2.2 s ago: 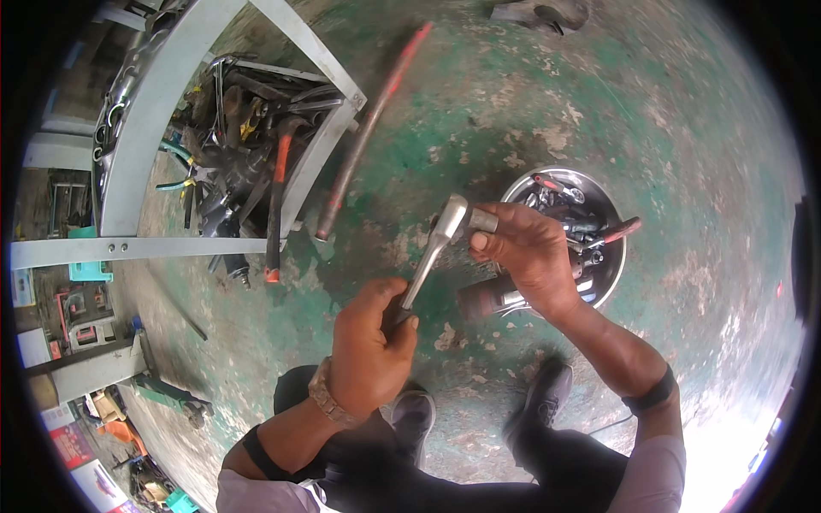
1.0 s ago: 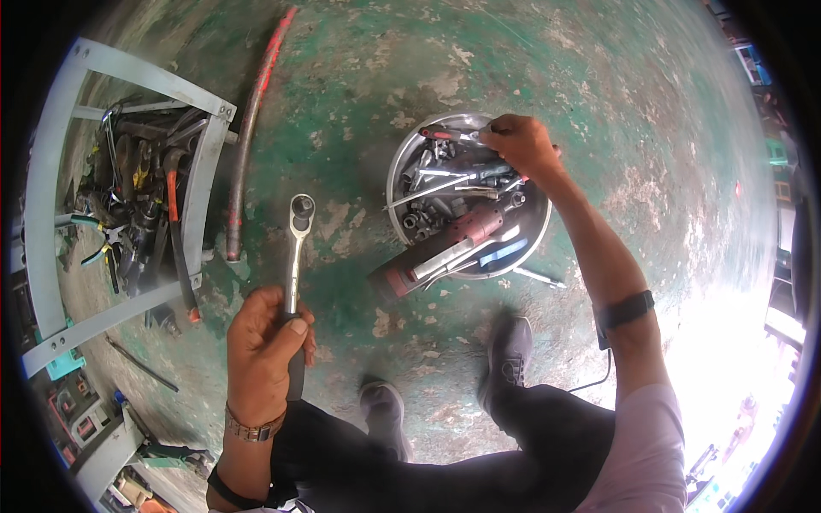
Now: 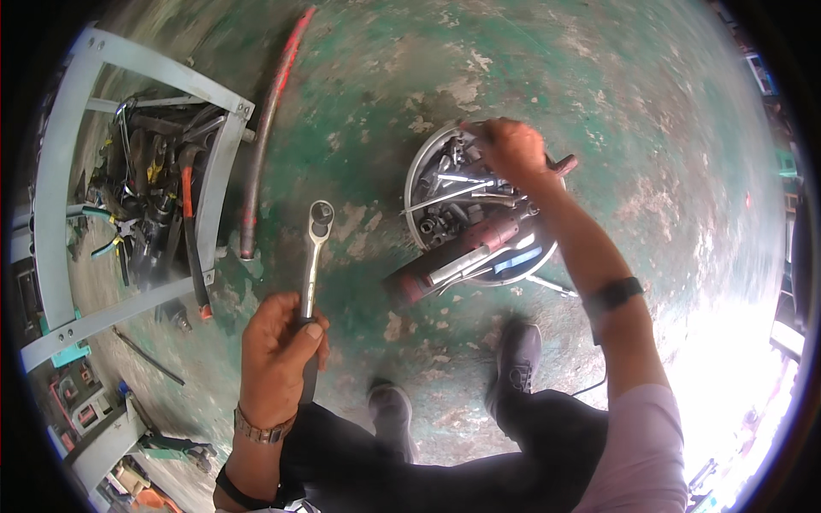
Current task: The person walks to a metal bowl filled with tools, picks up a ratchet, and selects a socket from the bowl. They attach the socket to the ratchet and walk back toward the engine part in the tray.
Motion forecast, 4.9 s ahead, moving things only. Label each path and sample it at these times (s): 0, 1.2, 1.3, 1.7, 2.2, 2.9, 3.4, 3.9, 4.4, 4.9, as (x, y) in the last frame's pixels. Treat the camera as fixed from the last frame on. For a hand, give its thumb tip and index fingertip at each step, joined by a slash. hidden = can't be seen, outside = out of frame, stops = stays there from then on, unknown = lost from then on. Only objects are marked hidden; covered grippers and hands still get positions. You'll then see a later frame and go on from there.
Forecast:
small ratchet with red and black handle: (477, 130) (496, 121) (503, 119) (523, 133) (512, 124) (505, 123) (501, 123) (494, 123) (473, 145) (473, 145)
small chrome socket: hidden hidden hidden hidden hidden hidden hidden hidden (418, 170) (396, 192)
left hand: (317, 326)/(312, 303) (318, 324)/(314, 298) (317, 323)/(314, 298) (321, 323)/(318, 298) (318, 327)/(314, 304) (315, 333)/(311, 313) (312, 327)/(309, 307) (319, 330)/(315, 307) (324, 334)/(316, 306) (323, 343)/(317, 314)
right hand: (477, 139)/(485, 132) (486, 129)/(492, 128) (491, 126)/(499, 126) (511, 133)/(522, 147) (509, 129)/(513, 128) (499, 154)/(495, 155) (499, 157)/(499, 158) (475, 146)/(482, 150) (417, 138)/(407, 172) (393, 166)/(380, 193)

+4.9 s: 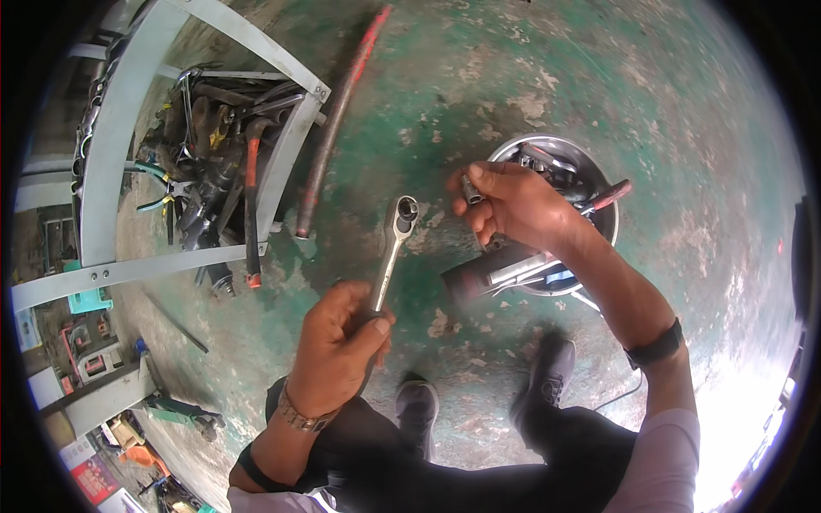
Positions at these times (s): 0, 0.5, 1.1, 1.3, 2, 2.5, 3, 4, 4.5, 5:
small chrome socket: (472, 190) (457, 210) (557, 172) (551, 169) hidden hidden hidden hidden hidden hidden
red and black cordless power wrench: (502, 269) (502, 269) (502, 269) (502, 269) (502, 269) (506, 267) (537, 298) (510, 284) stops
right hand: (474, 165)/(456, 189) (455, 223)/(448, 190) (559, 182)/(556, 172) (553, 180)/(549, 170) (535, 168)/(542, 162) (496, 306)/(486, 269) (538, 340)/(523, 310) (528, 246)/(522, 241) (524, 241)/(528, 241) (520, 249)/(525, 247)

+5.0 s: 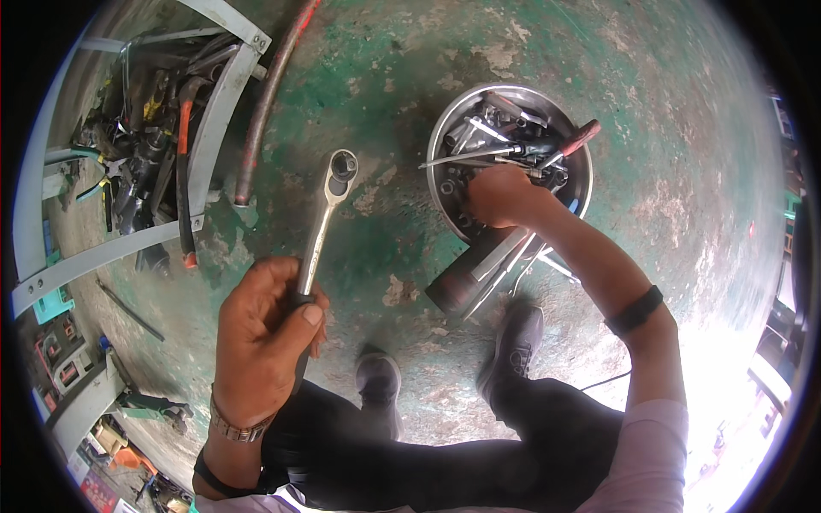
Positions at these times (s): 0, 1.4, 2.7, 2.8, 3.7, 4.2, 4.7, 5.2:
large chrome ratchet with black grip: (310, 262) (333, 266) stops
chrome universal joint socket adapter: hidden hidden hidden hidden hidden (462, 182) (445, 173) (441, 193)
left hand: (314, 307)/(310, 272) (334, 314)/(329, 277) stops
right hand: (482, 208)/(488, 207) (477, 166)/(474, 162) (488, 207)/(493, 204) (488, 206)/(499, 203) (467, 185)/(465, 178) (472, 168)/(466, 167) (466, 154)/(449, 153) (438, 157)/(418, 166)

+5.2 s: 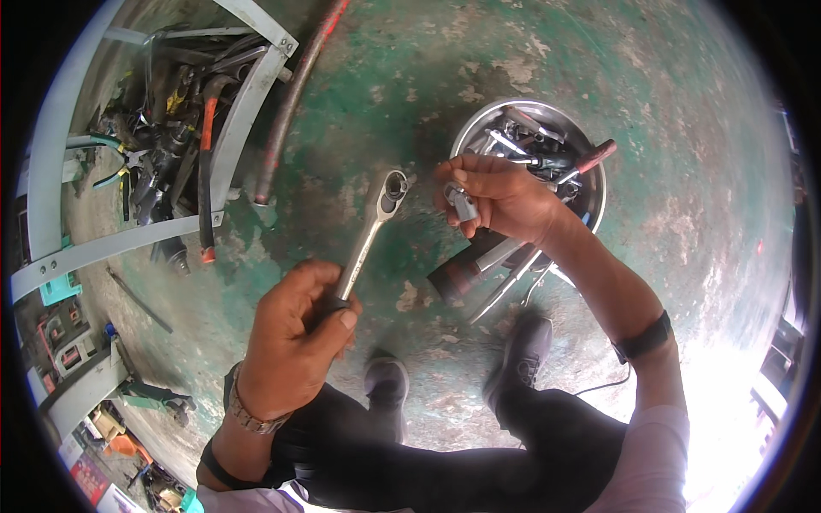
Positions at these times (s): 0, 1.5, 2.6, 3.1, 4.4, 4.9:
large chrome ratchet with black grip: (354, 268) (352, 268) (349, 266) (319, 261) (337, 267) (340, 259)
chrome universal joint socket adapter: (460, 203) (424, 191) (423, 199) (372, 266) (371, 281) (368, 288)
left hand: (351, 312)/(348, 281) (352, 313)/(349, 284) (349, 308)/(347, 283) (333, 276)/(338, 271) (346, 274)/(359, 281) (345, 271)/(359, 275)
right hand: (460, 168)/(439, 176) (435, 186)/(416, 177) (432, 232)/(412, 186) (398, 294)/(383, 245) (384, 297)/(369, 274) (380, 308)/(367, 280)

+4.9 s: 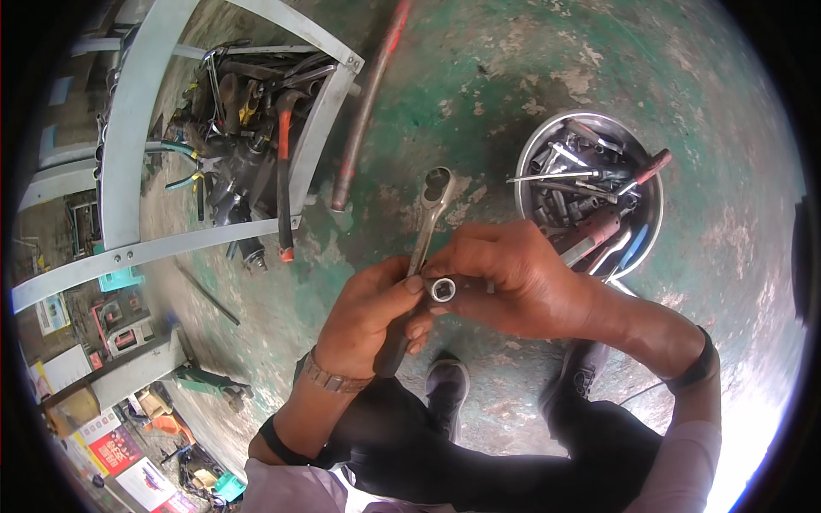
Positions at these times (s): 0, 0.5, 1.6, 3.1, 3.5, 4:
large chrome ratchet with black grip: (417, 263) (413, 259) (403, 269) (407, 279) (415, 273) (429, 274)
chrome universal joint socket adapter: (441, 290) (446, 261) hidden hidden hidden hidden
short chrome socket: hidden hidden hidden (543, 214) (513, 201) (499, 191)
left hand: (422, 274)/(433, 278) (419, 277)/(427, 277) (413, 285)/(419, 278) (418, 297)/(421, 286) (428, 305)/(429, 290) (433, 315)/(437, 287)
right hand: (451, 308)/(442, 282) (464, 259)/(457, 248) (563, 210)/(562, 209) (550, 224)/(542, 212) (516, 223)/(507, 195) (499, 208)/(488, 177)

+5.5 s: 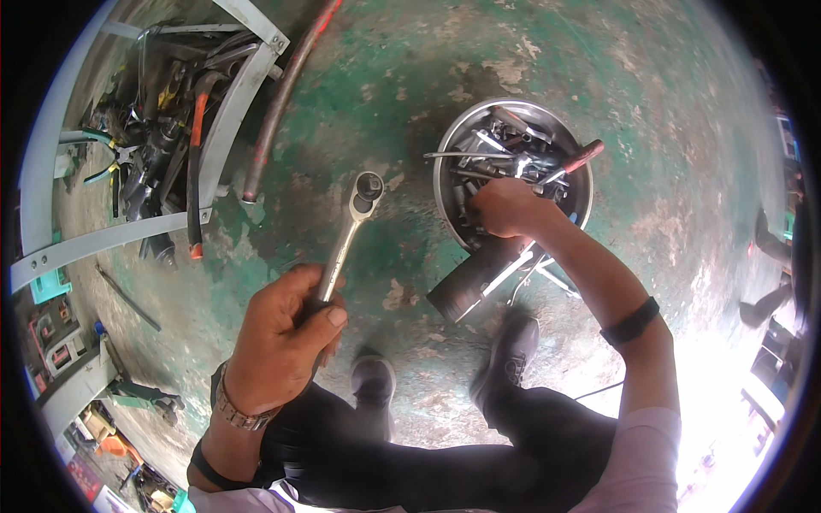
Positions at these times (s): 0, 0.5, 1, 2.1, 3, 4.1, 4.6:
short chrome socket: hidden hidden hidden (462, 228) (452, 208) (431, 160) (455, 163)
left hand: (342, 313)/(340, 287) (342, 318)/(339, 290) (345, 315)/(342, 291) (355, 303)/(353, 280) (354, 305)/(354, 284) (353, 311)/(355, 282) (349, 314)/(348, 289)
right hand: (492, 215)/(483, 214) (491, 218)/(481, 218) (483, 224)/(484, 223) (468, 244)/(477, 229) (457, 221)/(436, 203) (450, 141)/(435, 162) (461, 150)/(463, 162)

